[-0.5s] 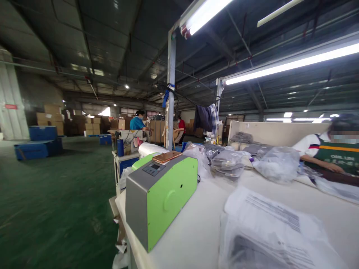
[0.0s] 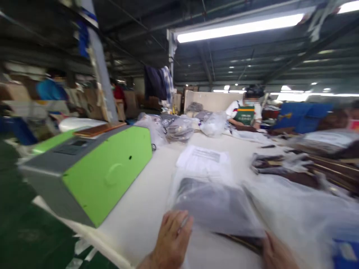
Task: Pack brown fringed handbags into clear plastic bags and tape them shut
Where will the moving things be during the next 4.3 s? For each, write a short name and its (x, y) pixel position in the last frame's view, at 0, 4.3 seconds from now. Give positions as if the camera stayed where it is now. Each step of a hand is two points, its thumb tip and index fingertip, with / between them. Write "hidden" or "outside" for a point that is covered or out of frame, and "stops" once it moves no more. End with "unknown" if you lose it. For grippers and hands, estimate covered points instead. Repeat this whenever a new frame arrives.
brown fringed handbag: (216, 213) (207, 198)
clear plastic bag with printed text: (216, 205) (207, 208)
left hand: (188, 233)/(195, 223) (157, 202)/(168, 194)
right hand: (257, 230)/(257, 227) (204, 225)/(196, 211)

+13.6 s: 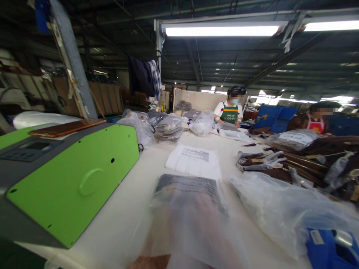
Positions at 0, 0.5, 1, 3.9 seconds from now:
brown fringed handbag: (188, 203) (188, 202) (186, 200) (187, 237)
clear plastic bag with printed text: (188, 218) (190, 224) (187, 220) (186, 245)

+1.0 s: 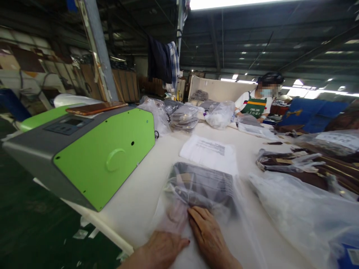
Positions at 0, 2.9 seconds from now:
brown fringed handbag: (201, 191) (199, 224)
clear plastic bag with printed text: (201, 209) (198, 231)
left hand: (185, 244)/(188, 223) (158, 201)/(152, 215)
right hand: (192, 222)/(186, 212) outside/(245, 256)

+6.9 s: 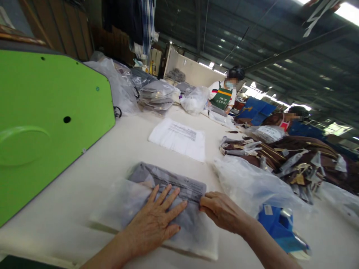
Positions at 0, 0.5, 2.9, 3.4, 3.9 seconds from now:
strip of clear tape: hidden hidden hidden (285, 259) (178, 224)
right hand: (202, 208)/(205, 215) (215, 198)/(216, 199) (306, 263)/(294, 258) (282, 257)/(276, 258) (171, 225)/(175, 233)

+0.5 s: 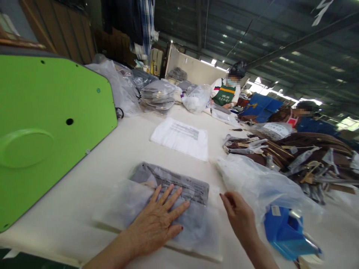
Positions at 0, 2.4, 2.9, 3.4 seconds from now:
strip of clear tape: hidden hidden (292, 261) (178, 224)
right hand: (217, 197)/(219, 199) (315, 265)/(302, 259) (289, 259)/(283, 259) (171, 226)/(175, 233)

